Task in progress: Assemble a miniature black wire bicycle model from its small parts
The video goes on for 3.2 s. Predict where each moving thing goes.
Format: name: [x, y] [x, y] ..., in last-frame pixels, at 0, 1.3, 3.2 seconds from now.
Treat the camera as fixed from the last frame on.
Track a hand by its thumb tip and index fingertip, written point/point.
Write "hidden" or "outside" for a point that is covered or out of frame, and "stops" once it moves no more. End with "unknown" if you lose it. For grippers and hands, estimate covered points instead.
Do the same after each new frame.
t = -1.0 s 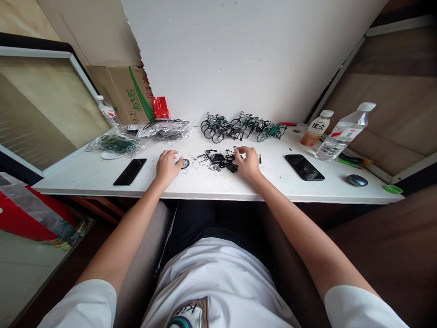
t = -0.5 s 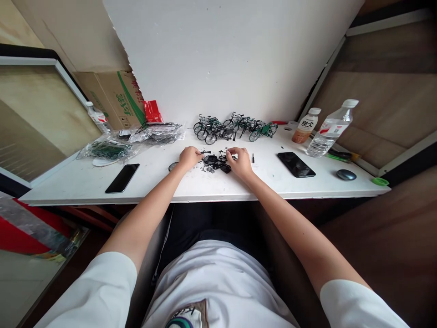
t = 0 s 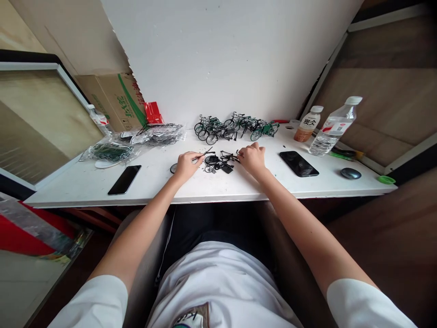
small black-handled screwdriver: [206, 152] [193, 160] [195, 159]
left hand: [204, 156]/[204, 155] [187, 165]/[187, 164] unknown
right hand: [240, 155]/[239, 156] [226, 162]/[223, 162] unknown

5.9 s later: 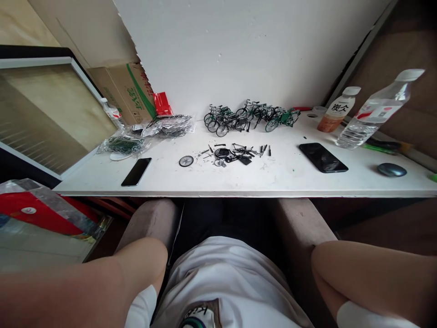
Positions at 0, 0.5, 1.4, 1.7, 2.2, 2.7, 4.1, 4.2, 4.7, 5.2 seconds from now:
black miniature bicycle frame: [240, 149] [240, 149] [242, 147] [241, 139] [235, 138] [235, 142] [213, 149] [213, 150] [215, 159] [214, 158]

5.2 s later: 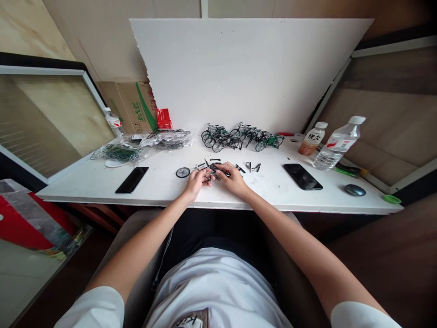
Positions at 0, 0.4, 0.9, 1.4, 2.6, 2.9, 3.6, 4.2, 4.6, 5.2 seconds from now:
black miniature bicycle frame: [211, 172] [210, 172] [209, 174] [204, 165] [193, 160] stops
left hand: [206, 169]/[209, 171] [208, 169]/[210, 172] [213, 174]/[213, 175] [211, 166]/[213, 170] [195, 165]/[197, 174] stops
right hand: [216, 170]/[212, 166] [217, 171]/[213, 165] [217, 166]/[213, 169] [216, 165]/[215, 165] [229, 173]/[226, 168] [229, 174]/[225, 169] [232, 170]/[228, 168] [237, 166]/[233, 164] [230, 172]/[226, 168] [233, 168]/[229, 168]

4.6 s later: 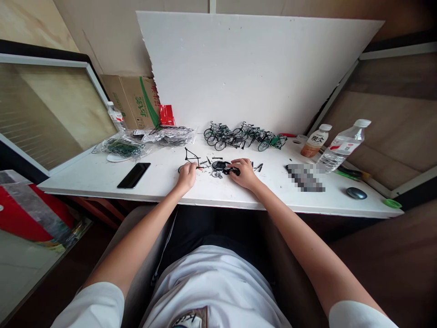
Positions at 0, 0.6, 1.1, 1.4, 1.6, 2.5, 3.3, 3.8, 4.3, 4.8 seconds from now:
black miniature bicycle frame: [193, 158] [192, 157] [190, 159] [190, 159] [191, 159] [198, 158] [195, 150] [195, 148] [195, 156] [201, 152]
left hand: [195, 162]/[201, 169] [195, 161]/[200, 169] [193, 162]/[200, 169] [193, 163]/[200, 168] [194, 162]/[201, 168] [205, 157]/[214, 162] [206, 157]/[214, 162] [206, 156]/[213, 163] [207, 158]/[216, 159] [210, 159]/[217, 160]
right hand: [232, 171]/[228, 167] [235, 167]/[231, 167] [238, 166]/[233, 164] [232, 167]/[227, 164] [217, 178]/[213, 173] [222, 162]/[220, 160] [226, 161]/[220, 154] [224, 163]/[218, 156] [222, 168]/[219, 161] [220, 170]/[217, 166]

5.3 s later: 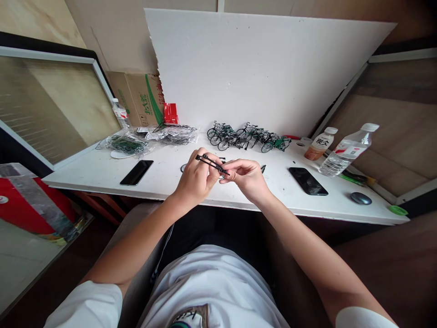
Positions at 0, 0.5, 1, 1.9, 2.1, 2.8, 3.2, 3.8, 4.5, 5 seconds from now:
black miniature bicycle frame: [212, 163] [215, 167] [214, 166] [213, 171] [190, 174] [207, 199] [212, 189] [196, 182] [193, 175] [200, 190]
left hand: [220, 166]/[220, 165] [220, 168]/[223, 162] [220, 170]/[224, 165] [219, 174]/[225, 167] [214, 175]/[231, 166] [218, 183]/[229, 167] [217, 178]/[229, 166] [211, 172]/[223, 156] [209, 167]/[217, 154] [215, 170]/[217, 159]
right hand: [223, 173]/[223, 169] [221, 174]/[224, 170] [220, 180]/[226, 174] [220, 179]/[227, 178] [223, 193]/[226, 184] [221, 193]/[230, 190] [218, 182]/[229, 185] [217, 183]/[222, 175] [217, 186]/[221, 179] [221, 180]/[222, 174]

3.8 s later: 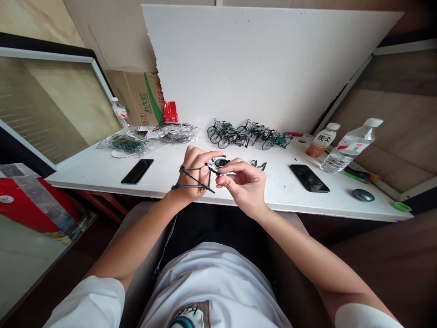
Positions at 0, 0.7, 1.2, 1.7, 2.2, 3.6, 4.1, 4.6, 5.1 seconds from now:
black miniature bicycle frame: [195, 179] [192, 172] [199, 188] [199, 188] [204, 197] [213, 182] [213, 182] [212, 182] [206, 165]
left hand: [209, 170]/[222, 154] [208, 165]/[216, 152] [213, 168]/[216, 157] [213, 164]/[206, 175] [211, 165]/[205, 177] [213, 171]/[210, 179] [213, 171]/[209, 180] [215, 173]/[209, 182] [215, 163]/[210, 174]
right hand: [216, 180]/[221, 173] [215, 183]/[220, 176] [220, 178]/[221, 172] [226, 173]/[219, 167] [222, 178]/[222, 177] [221, 184]/[223, 180] [218, 182]/[222, 180] [220, 186]/[223, 181] [220, 169]/[220, 170]

